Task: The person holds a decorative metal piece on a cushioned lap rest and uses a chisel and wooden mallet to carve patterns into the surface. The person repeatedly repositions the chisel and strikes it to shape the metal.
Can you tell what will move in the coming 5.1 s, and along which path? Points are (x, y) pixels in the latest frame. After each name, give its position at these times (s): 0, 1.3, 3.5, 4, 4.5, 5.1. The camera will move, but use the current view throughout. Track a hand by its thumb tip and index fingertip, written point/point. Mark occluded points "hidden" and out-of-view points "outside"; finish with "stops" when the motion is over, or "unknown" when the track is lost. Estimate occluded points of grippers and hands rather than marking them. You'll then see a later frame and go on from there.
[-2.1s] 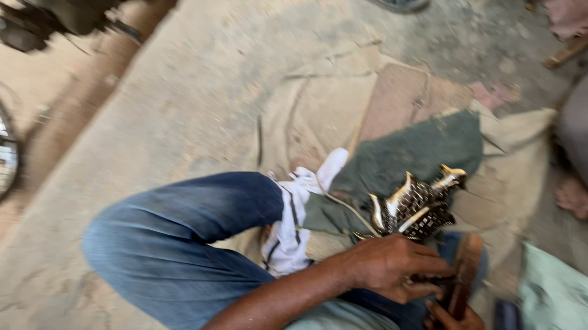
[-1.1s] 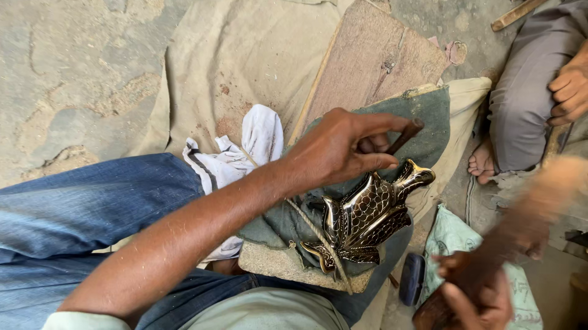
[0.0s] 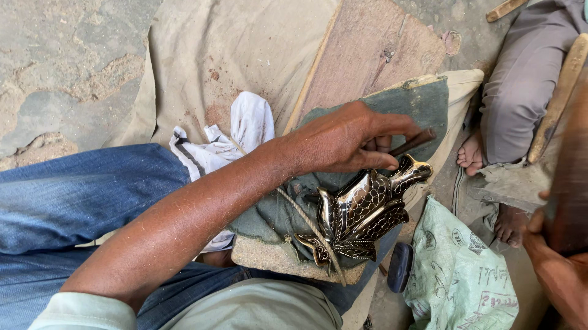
dark metal chisel: (412, 144) (410, 152) (411, 163) (411, 169) (415, 184) (412, 180)
wooden mallet stick: (570, 174) (563, 259) (487, 160) (525, 166) (473, 182) (492, 195)
left hand: (399, 166)/(422, 130) (397, 172)/(422, 141) (401, 188)/(413, 155) (403, 197)/(414, 163) (400, 204)/(416, 169) (397, 207)/(413, 167)
right hand: (525, 239)/(531, 216) (531, 235)/(549, 218) (475, 201)/(473, 217) (486, 215)/(474, 224) (481, 219)/(470, 225) (477, 222)/(468, 227)

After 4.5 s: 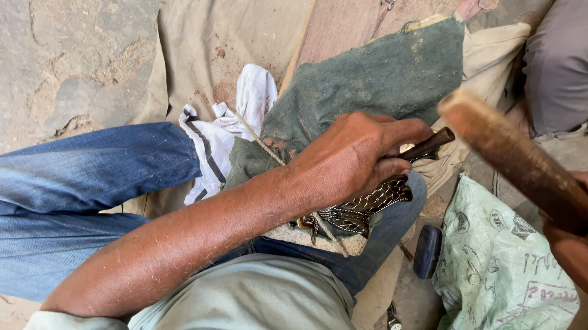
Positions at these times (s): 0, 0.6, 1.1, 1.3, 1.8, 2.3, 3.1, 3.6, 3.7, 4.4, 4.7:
dark metal chisel: (426, 147) (424, 144) (418, 143) (422, 155) (422, 155) (419, 156) (421, 163) (416, 163) (415, 167) (411, 172) (410, 174)
wooden mallet stick: (519, 158) (544, 171) (556, 137) (551, 146) (577, 190) (527, 164) (555, 168) (561, 172) (577, 210) (562, 181) (566, 235)
left hand: (410, 171)/(428, 130) (408, 175)/(425, 129) (407, 176)/(424, 132) (406, 181)/(430, 138) (405, 184)/(428, 139) (404, 184)/(422, 138) (402, 192)/(427, 145) (397, 192)/(419, 152) (397, 194)/(419, 155) (394, 197)/(416, 158) (390, 201)/(415, 161)
right hand: (529, 199)/(515, 208) (523, 203)/(512, 210) (525, 205)/(515, 208) (524, 202)/(515, 206) (529, 211)/(519, 211) (529, 220)/(528, 215) (530, 225)/(547, 212) (530, 229)/(532, 210) (526, 231)/(531, 212) (530, 237)/(541, 230) (529, 235)/(543, 236)

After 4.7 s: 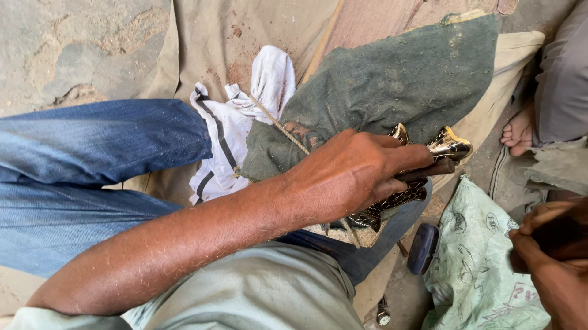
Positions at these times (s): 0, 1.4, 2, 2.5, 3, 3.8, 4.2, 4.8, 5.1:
dark metal chisel: (427, 171) (418, 174) (415, 183) (411, 183) (411, 181) (411, 161) (409, 119) (413, 123) (413, 126)
wooden mallet stick: (556, 240) (534, 186) (516, 203) (568, 199) (568, 203) (546, 257) (548, 193) (550, 135) (586, 170)
left hand: (404, 195)/(433, 157) (399, 198)/(426, 158) (394, 201)/(419, 169) (391, 203)/(416, 171) (388, 203)/(416, 170) (398, 184)/(417, 147) (399, 150)/(417, 102) (405, 152)/(426, 107) (402, 152)/(422, 113)
right hand: (521, 239)/(534, 240) (524, 240)/(535, 231) (524, 236)/(537, 232) (524, 237)/(540, 233) (520, 240)/(535, 232) (508, 245)/(538, 244) (496, 240)/(507, 231) (537, 190)/(541, 184) (534, 198)/(537, 193)

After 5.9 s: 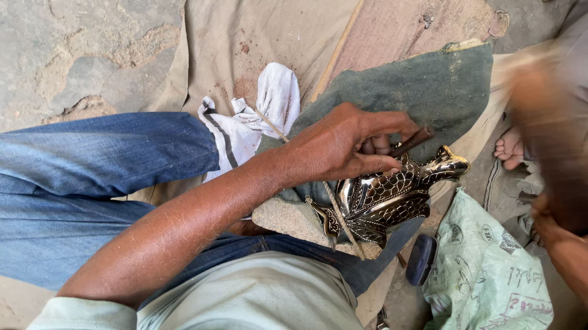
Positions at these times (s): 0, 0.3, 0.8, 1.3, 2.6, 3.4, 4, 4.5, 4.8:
dark metal chisel: (411, 143) (409, 138) (412, 143) (410, 152) (412, 162) (410, 167) (415, 175) (412, 174) (416, 181)
wooden mallet stick: (553, 147) (578, 185) (532, 155) (556, 150) (572, 212) (526, 173) (533, 195) (523, 181) (570, 231)
left hand: (402, 166)/(419, 132) (403, 167)/(415, 128) (402, 169)/(415, 131) (400, 175)/(417, 139) (402, 187)/(420, 152) (402, 191)/(417, 156) (402, 196)/(420, 163) (403, 198)/(421, 164) (402, 202)/(420, 168)
right hand: (536, 221)/(535, 216) (537, 221)/(535, 215) (536, 214)/(532, 208) (534, 213)/(526, 207) (522, 205)/(502, 205) (530, 213)/(519, 210) (535, 221)/(530, 215) (539, 234)/(537, 227) (535, 232)/(535, 226)

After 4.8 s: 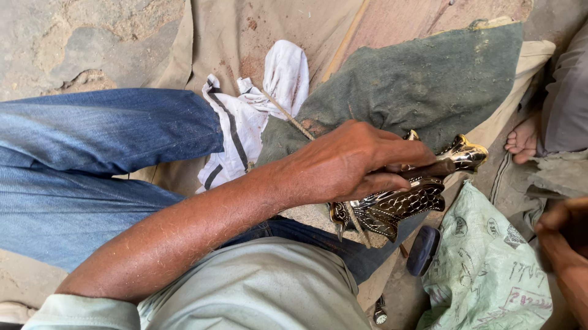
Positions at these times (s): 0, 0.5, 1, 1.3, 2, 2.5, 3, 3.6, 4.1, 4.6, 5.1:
black and gold engraved metal piece: (402, 192) (402, 192) (402, 192) (402, 192) (402, 192) (402, 192) (402, 192) (402, 192) (374, 174) (366, 101) (363, 79)
dark metal chisel: (427, 170) (427, 174) (425, 173) (427, 184) (424, 182) (409, 187) (358, 210) (313, 188) hidden hidden hidden
wooden mallet stick: (577, 227) (535, 201) (529, 189) (568, 239) (574, 247) (579, 233) (385, 221) hidden hidden hidden (389, 219)
dark green cloth: (409, 87) (409, 87) (409, 87) (409, 87) (409, 87) (409, 87) (409, 87) (409, 87) (409, 87) (388, 131) (364, 151)
thin beige rope: (352, 215) (352, 215) (352, 215) (352, 215) (352, 215) (352, 215) (352, 215) (338, 208) (329, 204) (405, 149) (375, 152)
left hand: (411, 191)/(433, 157) (410, 196)/(433, 161) (409, 195)/(434, 162) (407, 201)/(432, 170) (405, 204)/(433, 171) (393, 205)/(415, 179) (358, 231)/(362, 202) (350, 205)/(350, 163) (413, 154)/(404, 129) (422, 47)/(382, 47) (434, 27)/(405, 33)
right hand: (540, 228)/(541, 221) (538, 227)/(541, 220) (536, 231)/(542, 224) (539, 233)/(548, 226) (530, 239)/(536, 238) (514, 245)/(529, 230) (363, 234)/(383, 214) (368, 215)/(378, 198) (339, 221)/(344, 217) (378, 173)/(400, 157) (337, 234)/(337, 229)

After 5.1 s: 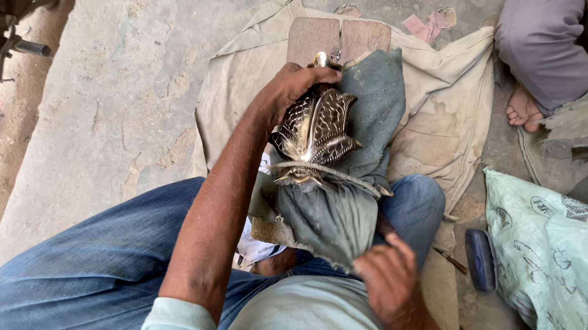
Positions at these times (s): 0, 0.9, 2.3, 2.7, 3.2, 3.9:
black and gold engraved metal piece: (314, 128) (318, 143) (325, 175) (326, 172) (332, 170) (332, 170)
dark metal chisel: hidden hidden hidden (271, 215) (287, 224) (290, 145)
thin beige rope: (326, 171) (326, 171) (322, 214) (322, 215) (323, 218) (321, 164)
left hand: (346, 75)/(338, 86) (348, 92)/(339, 104) (306, 206)/(289, 179) (308, 227)/(293, 200) (313, 234)/(291, 208) (322, 161)/(317, 141)
right hand: (361, 261)/(358, 256) (324, 215)/(336, 186) (368, 220)/(378, 203) (361, 217)/(362, 189) (363, 217)/(371, 207) (379, 182)/(386, 161)

